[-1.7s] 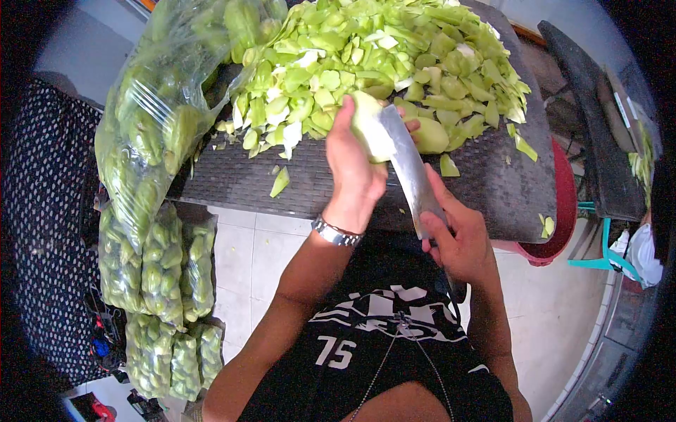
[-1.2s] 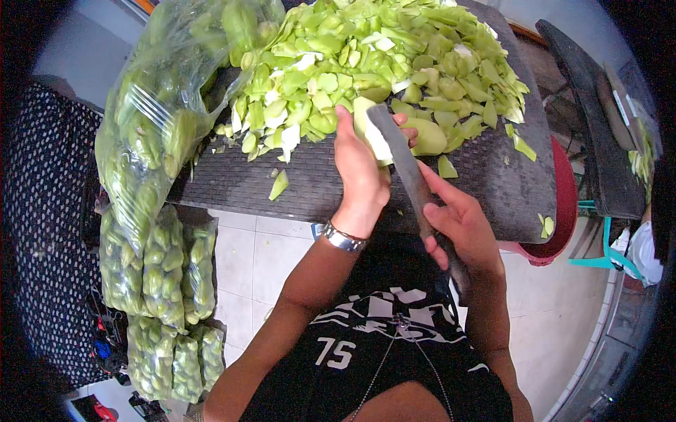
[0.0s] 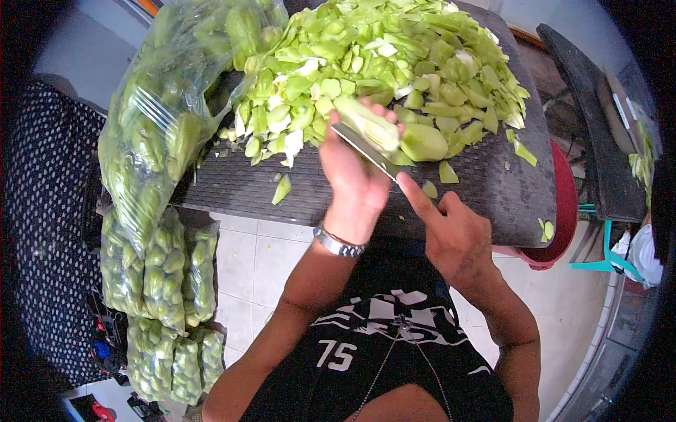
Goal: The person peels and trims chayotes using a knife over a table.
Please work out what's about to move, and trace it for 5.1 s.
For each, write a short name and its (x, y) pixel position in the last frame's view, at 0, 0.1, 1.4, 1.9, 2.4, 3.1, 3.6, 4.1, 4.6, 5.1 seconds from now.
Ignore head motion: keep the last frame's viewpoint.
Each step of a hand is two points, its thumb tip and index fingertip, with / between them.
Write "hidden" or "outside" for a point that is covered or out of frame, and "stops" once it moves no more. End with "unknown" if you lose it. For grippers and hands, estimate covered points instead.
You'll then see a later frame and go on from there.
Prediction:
large steel knife with black handle: (389, 172) (387, 165) (397, 178) (398, 170) (398, 172) (433, 175) (417, 188) (418, 195) (456, 142) (423, 168)
peeled chayote half: (368, 124) (381, 134) (370, 130) (379, 137) (363, 126) (355, 136) (358, 133) (371, 135) (359, 127) (355, 122)
left hand: (332, 115)/(365, 101) (346, 125)/(380, 111) (325, 112)/(364, 109) (335, 120)/(373, 118) (324, 103)/(350, 105) (327, 106)/(357, 105) (329, 104)/(370, 108) (342, 103)/(389, 114) (325, 96)/(359, 103) (325, 90)/(350, 93)
right hand: (435, 219)/(401, 178) (433, 211)/(400, 170) (446, 234)/(412, 186) (436, 226)/(407, 175) (443, 233)/(415, 180) (453, 210)/(448, 162) (435, 216)/(431, 174) (431, 221)/(426, 183) (471, 174)/(470, 136) (442, 193)/(442, 156)

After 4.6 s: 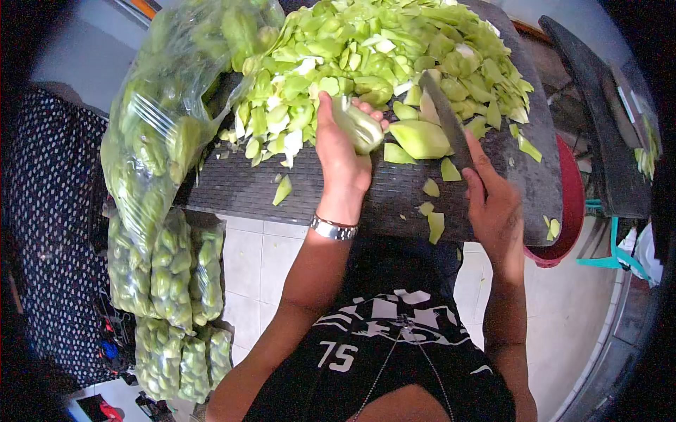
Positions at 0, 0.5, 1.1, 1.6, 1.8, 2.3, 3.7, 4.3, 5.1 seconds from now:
large steel knife with black handle: (456, 139) (423, 167) (468, 164) (510, 175) (514, 178) (415, 198) (450, 148) (452, 171) (433, 184)
peeled chayote half: (357, 126) (352, 121) (586, 204) hidden hidden hidden hidden hidden hidden
peeled chayote half: (420, 139) (420, 139) (420, 139) (435, 148) (441, 128) (408, 164) (372, 164) (309, 115) (373, 117)
left hand: (321, 95)/(356, 101) (320, 89)/(347, 92) (593, 207)/(592, 202) (421, 161)/(448, 131) (420, 146)/(442, 113) (409, 170)/(418, 151) (373, 174)/(374, 149) (275, 99)/(311, 84) (333, 84)/(381, 90)
right hand: (473, 172)/(471, 133) (442, 193)/(441, 154) (466, 201)/(478, 165) (511, 175)/(500, 165) (517, 185)/(505, 170) (420, 222)/(456, 191) (463, 156)/(469, 184) (452, 184)/(438, 179) (434, 208)/(442, 157)

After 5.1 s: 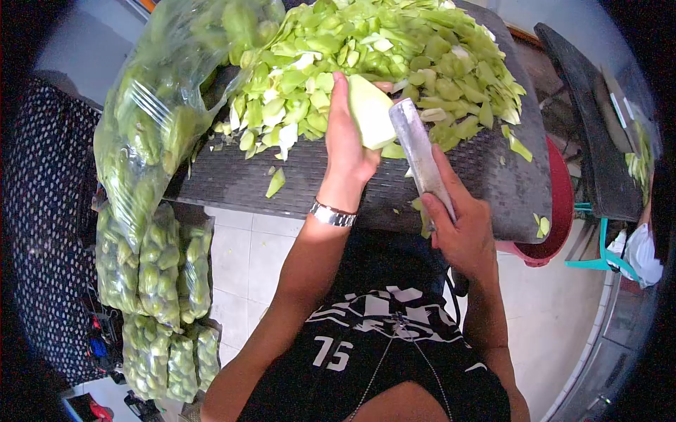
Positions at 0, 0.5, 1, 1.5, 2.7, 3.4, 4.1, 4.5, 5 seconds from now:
large steel knife with black handle: (428, 177) (425, 176) (425, 186) (421, 185) (397, 182) (394, 170) (469, 163) (410, 106) (406, 104)
peeled chayote half: (371, 111) (376, 111) (382, 114) (376, 112) (360, 116) (358, 122) (330, 90) (367, 89) (353, 93)
left hand: (333, 77)/(379, 85) (345, 74)/(381, 86) (354, 79)/(396, 97) (341, 77)/(392, 95) (322, 92)/(361, 93) (313, 111)/(361, 107) (329, 77)/(337, 70) (373, 80)/(377, 75) (358, 83)/(365, 88)
right hand: (428, 200)/(437, 151) (429, 203)/(438, 150) (427, 214)/(435, 164) (427, 212)/(427, 162) (415, 218)/(408, 181) (408, 203)/(406, 169) (451, 179)/(451, 163) (386, 121)/(406, 111) (379, 115)/(386, 114)

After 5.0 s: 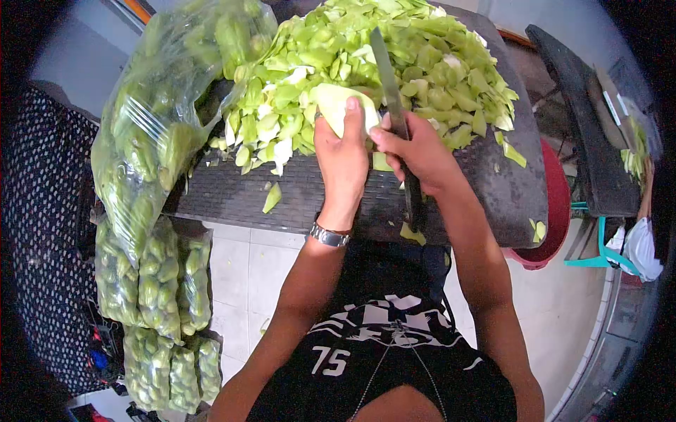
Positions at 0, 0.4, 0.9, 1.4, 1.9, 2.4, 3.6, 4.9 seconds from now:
large steel knife with black handle: (398, 118) (420, 129) (414, 73) (418, 131) (416, 130) (418, 131) (416, 133) (407, 189)
peeled chayote half: (345, 109) (344, 67) (557, 210) hidden hidden hidden hidden hidden
whole green chayote: hidden hidden hidden (230, 41) (239, 29) (237, 36) (269, 98) (195, 162)
left hand: (350, 99)/(357, 102) (338, 56)/(345, 56) (466, 81)/(471, 106) (238, 91)/(231, 90) (254, 48)/(231, 13) (254, 50)/(232, 21) (243, 76)/(238, 81) (220, 181)/(193, 149)
right hand: (371, 130)/(379, 128) (399, 130)/(402, 140) (402, 132)/(405, 134) (399, 126)/(405, 142) (399, 129)/(404, 145) (400, 133)/(402, 142) (398, 133)/(404, 147) (408, 220)/(428, 199)

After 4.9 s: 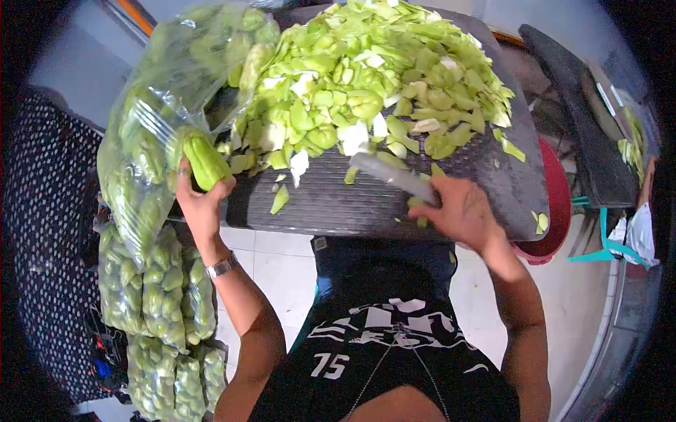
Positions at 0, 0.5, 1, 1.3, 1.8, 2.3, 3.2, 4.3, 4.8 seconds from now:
large steel knife with black handle: (412, 185) (436, 160) (422, 102) (414, 155) (450, 123) (440, 132) (405, 197) (394, 212) (430, 137)
whole green chayote: (206, 160) (222, 195) (273, 197) (361, 187) (397, 201) (346, 159) (398, 179) (391, 182) (364, 175)
left hand: (229, 181)/(202, 151) (247, 220)/(221, 178) (287, 232)/(287, 170) (389, 211)/(379, 175) (404, 219)/(399, 180) (290, 138)/(346, 119) (374, 153)/(406, 166) (421, 221)/(390, 159) (359, 145)/(375, 146)
right hand: (414, 215)/(432, 194) (434, 184)/(457, 169) (414, 115)/(443, 109) (411, 186)/(442, 180) (456, 143)/(460, 148) (450, 144)/(450, 152) (399, 219)/(437, 201) (397, 232)/(436, 198) (442, 150)/(461, 174)

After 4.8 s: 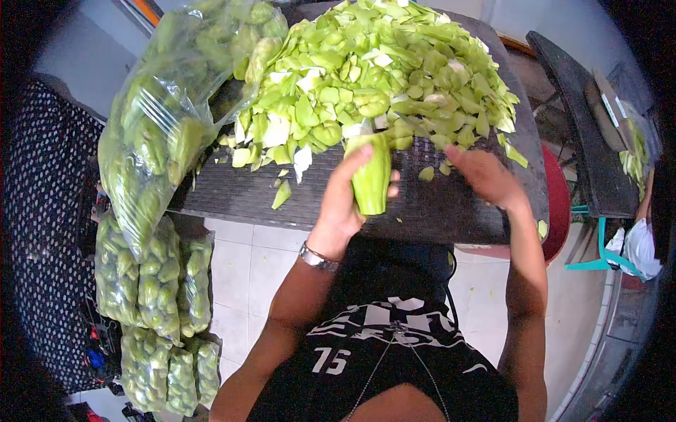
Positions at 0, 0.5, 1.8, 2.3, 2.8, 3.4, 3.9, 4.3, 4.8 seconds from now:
large steel knife with black handle: (435, 139) (401, 195) (416, 168) (410, 197) (402, 181) (433, 148) (463, 151) (399, 199) (428, 159)
whole green chayote: (370, 174) (389, 172) (391, 173) (399, 176) (392, 172) (389, 178) (390, 184) (392, 173) (389, 180)
left hand: (365, 144)/(381, 146) (358, 146)/(409, 163) (366, 146)/(394, 139) (383, 152)/(412, 151) (370, 152)/(395, 152) (374, 153)/(399, 157) (376, 156)/(399, 162) (370, 153)/(400, 153) (370, 159)/(395, 161)
right hand: (447, 152)/(464, 177) (398, 215)/(433, 194) (421, 191)/(448, 189) (405, 218)/(438, 199) (412, 200)/(433, 193) (433, 167)/(456, 183) (456, 128)/(466, 171) (399, 214)/(431, 207) (431, 169)/(442, 195)

